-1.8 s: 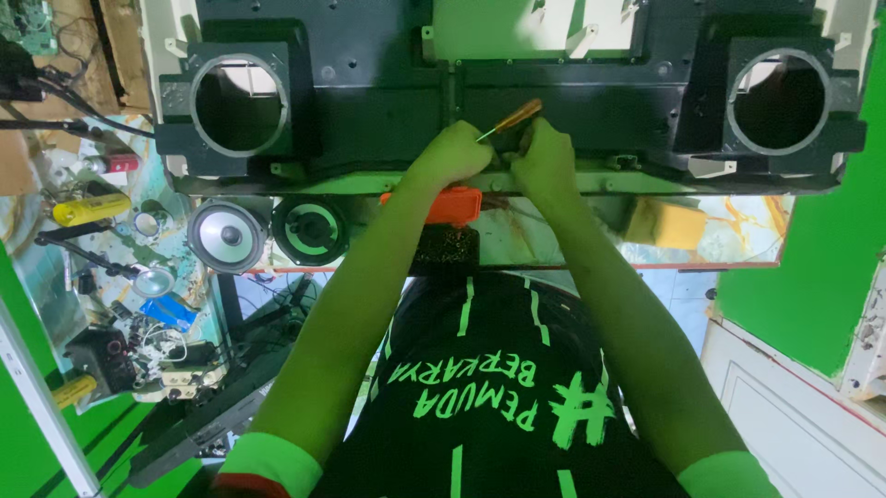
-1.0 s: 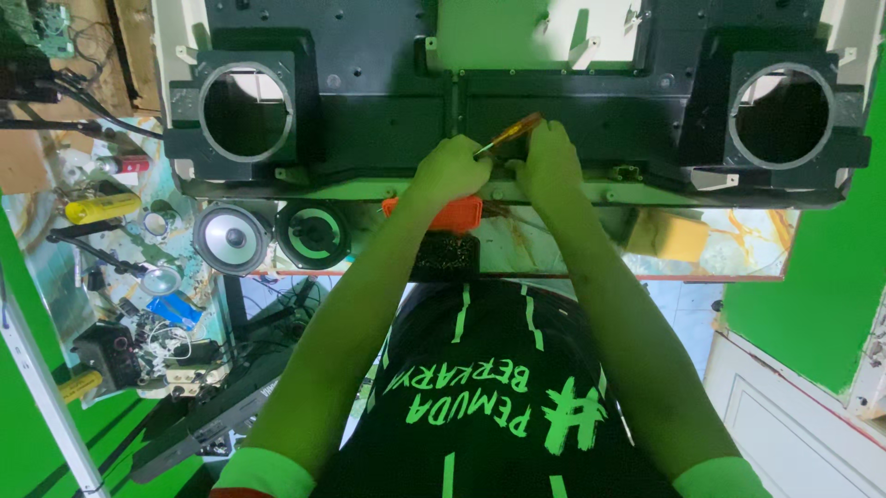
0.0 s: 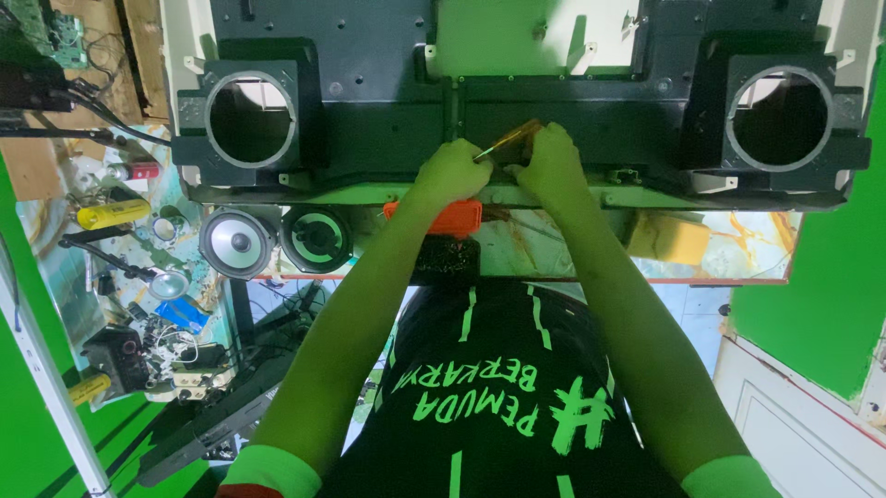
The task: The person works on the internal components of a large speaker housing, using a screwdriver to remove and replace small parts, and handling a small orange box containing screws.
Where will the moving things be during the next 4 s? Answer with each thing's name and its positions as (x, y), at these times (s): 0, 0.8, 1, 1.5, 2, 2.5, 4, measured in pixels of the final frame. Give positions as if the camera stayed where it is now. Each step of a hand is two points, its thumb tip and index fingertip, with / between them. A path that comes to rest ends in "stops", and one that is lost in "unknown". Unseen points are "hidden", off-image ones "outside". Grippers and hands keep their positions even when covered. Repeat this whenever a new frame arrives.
orange-handled screwdriver: (498, 144) (534, 87) (577, 138) (587, 171) (621, 174) (609, 167) (552, 161)
left hand: (488, 164)/(485, 172) (520, 109)/(518, 111) (563, 147)/(563, 138) (573, 175)/(586, 152) (492, 168)/(501, 134) (492, 169)/(490, 156) (492, 201)/(489, 161)
right hand: (505, 170)/(527, 148) (499, 183)/(498, 161) (499, 185)/(500, 155) (516, 177)/(521, 154) (535, 163)/(540, 159) (530, 161)/(532, 157) (526, 166)/(522, 159)

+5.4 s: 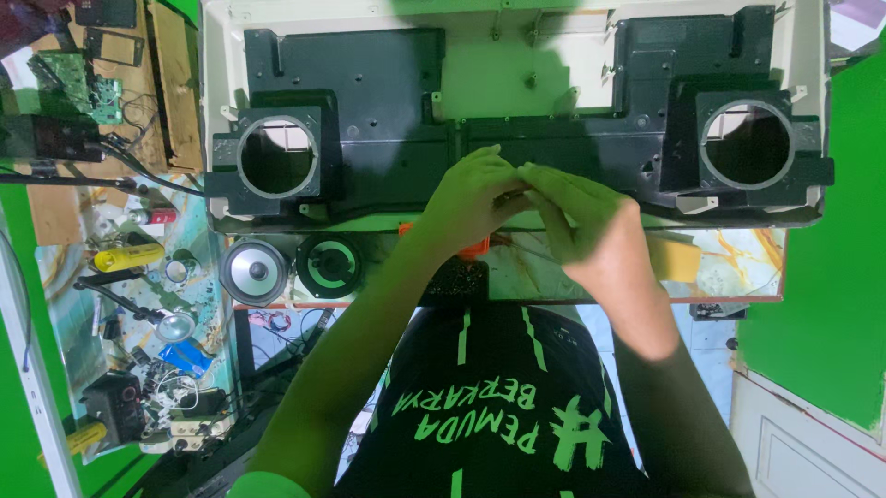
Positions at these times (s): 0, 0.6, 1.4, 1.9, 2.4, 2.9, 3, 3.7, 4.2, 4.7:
left hand: (533, 202)/(531, 186) (532, 212)/(539, 189) (537, 199)/(540, 177) (530, 202)/(541, 175) (530, 203)/(542, 182) (531, 203)/(541, 182) (532, 201)/(540, 176) (522, 195)/(533, 187) (514, 196)/(529, 178) (515, 191)/(518, 169)
right hand: (542, 201)/(531, 175) (543, 209)/(540, 185) (545, 194)/(532, 162) (535, 192)/(542, 175) (540, 192)/(535, 171) (543, 191)/(535, 162) (540, 188)/(542, 162) (531, 188)/(524, 160) (525, 188)/(514, 165) (511, 188)/(519, 155)

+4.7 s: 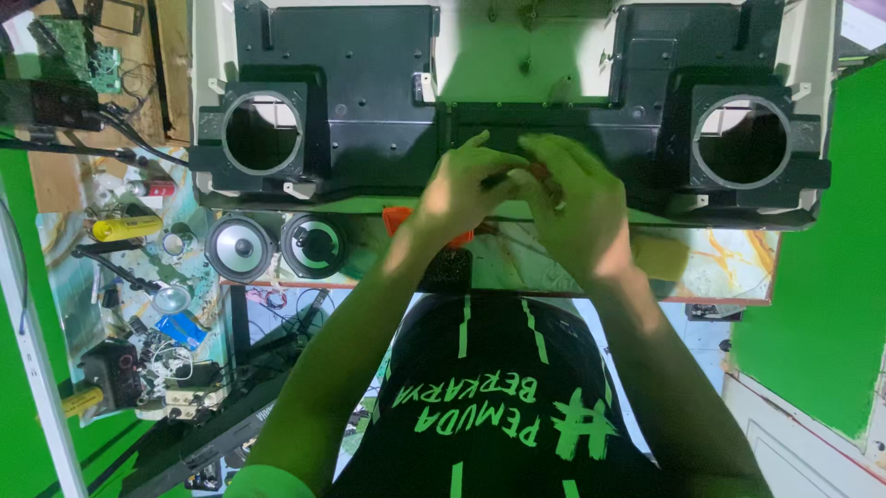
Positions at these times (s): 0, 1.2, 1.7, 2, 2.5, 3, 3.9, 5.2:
orange-handled screwdriver: (534, 172) (515, 178) (522, 174) (524, 172) (517, 164) (473, 127) (488, 175) (483, 194)
left hand: (521, 184)/(526, 162) (518, 187)/(524, 167) (517, 184)/(522, 168) (518, 179)/(524, 159) (517, 180)/(523, 156) (473, 142)/(474, 133) (494, 177)/(487, 174) (485, 203)/(483, 203)
right hand: (518, 181)/(528, 147) (526, 185)/(516, 152) (528, 179)/(521, 154) (528, 172)/(528, 149) (538, 171)/(544, 134) (493, 199)/(509, 199) (505, 200)/(521, 202) (504, 208)/(508, 206)

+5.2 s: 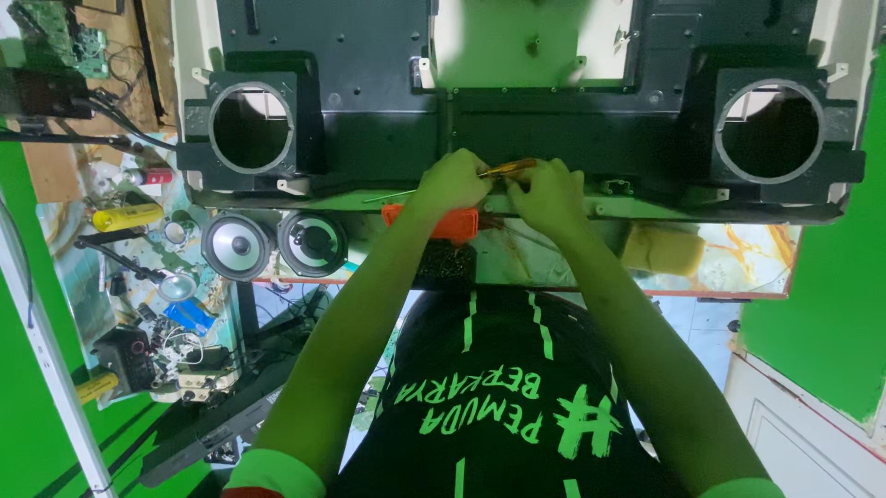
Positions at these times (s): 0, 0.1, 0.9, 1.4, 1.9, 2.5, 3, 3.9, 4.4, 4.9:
orange-handled screwdriver: (487, 173) (487, 173) (517, 131) (572, 153) (606, 204) (585, 204) (579, 193) (557, 189) (540, 182) (511, 173)
left hand: (489, 183)/(487, 183) (488, 183)/(489, 182) (511, 147)/(516, 155) (574, 169)/(595, 154) (482, 169)/(488, 126) (486, 176)/(480, 126) (490, 175)/(472, 125) (557, 215)/(575, 177) (540, 195)/(556, 170) (519, 185)/(531, 149)
right hand: (510, 188)/(513, 185) (510, 186)/(514, 183) (504, 195)/(506, 171) (504, 181)/(502, 165) (533, 188)/(531, 178) (525, 192)/(521, 181) (520, 187)/(520, 178) (518, 202)/(516, 187) (595, 206)/(585, 155) (547, 199)/(523, 170)

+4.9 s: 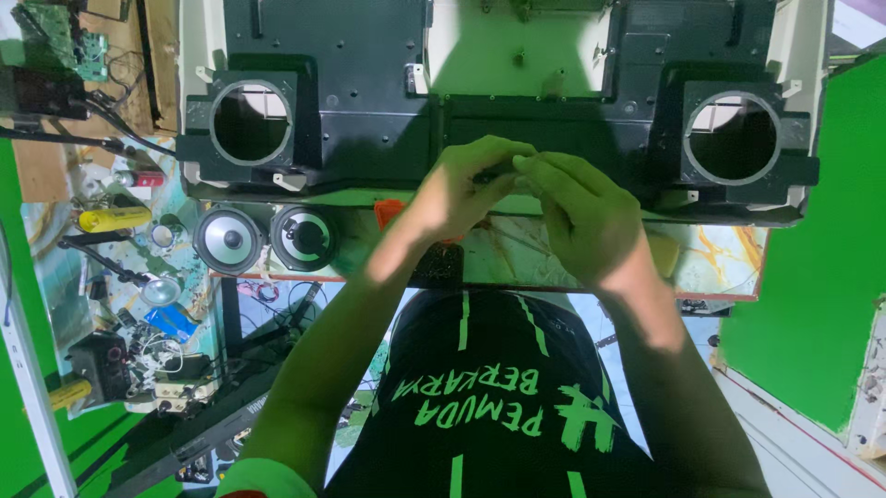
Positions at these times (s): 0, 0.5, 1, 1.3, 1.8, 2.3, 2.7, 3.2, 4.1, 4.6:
right hand: (546, 192)/(525, 163) (514, 173)/(518, 149) (528, 168)/(517, 136) (527, 165)/(515, 138) (531, 170)/(526, 146) (533, 169)/(519, 134) (529, 169)/(531, 142) (523, 173)/(526, 152) (516, 182)/(522, 164) (516, 179)/(519, 156)

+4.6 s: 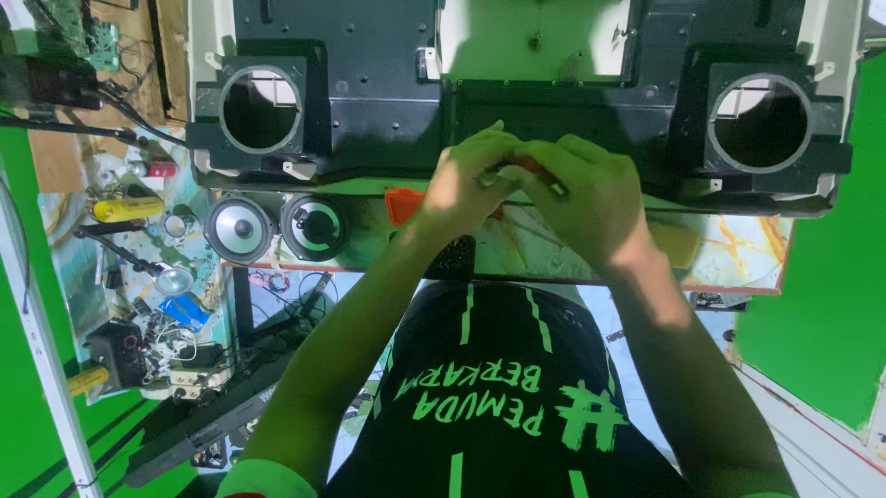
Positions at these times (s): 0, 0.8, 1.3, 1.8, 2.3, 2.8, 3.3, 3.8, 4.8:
orange-handled screwdriver: (523, 163) (515, 166) (516, 168) (524, 176) (523, 168) (534, 180) (539, 169) stops
left hand: (522, 180)/(530, 148) (519, 174)/(528, 152) (516, 173)/(530, 151) (522, 187)/(539, 167) (529, 184)/(531, 148) (529, 185)/(543, 163) (536, 184)/(545, 172) (535, 180)/(549, 172) (539, 181)/(551, 166)
right hand: (518, 170)/(521, 145) (521, 173)/(499, 139) (527, 178)/(507, 146) (521, 184)/(523, 153) (530, 173)/(527, 153) (551, 182)/(536, 162) (552, 182)/(542, 149) (554, 177)/(554, 149) (553, 176)/(554, 155)

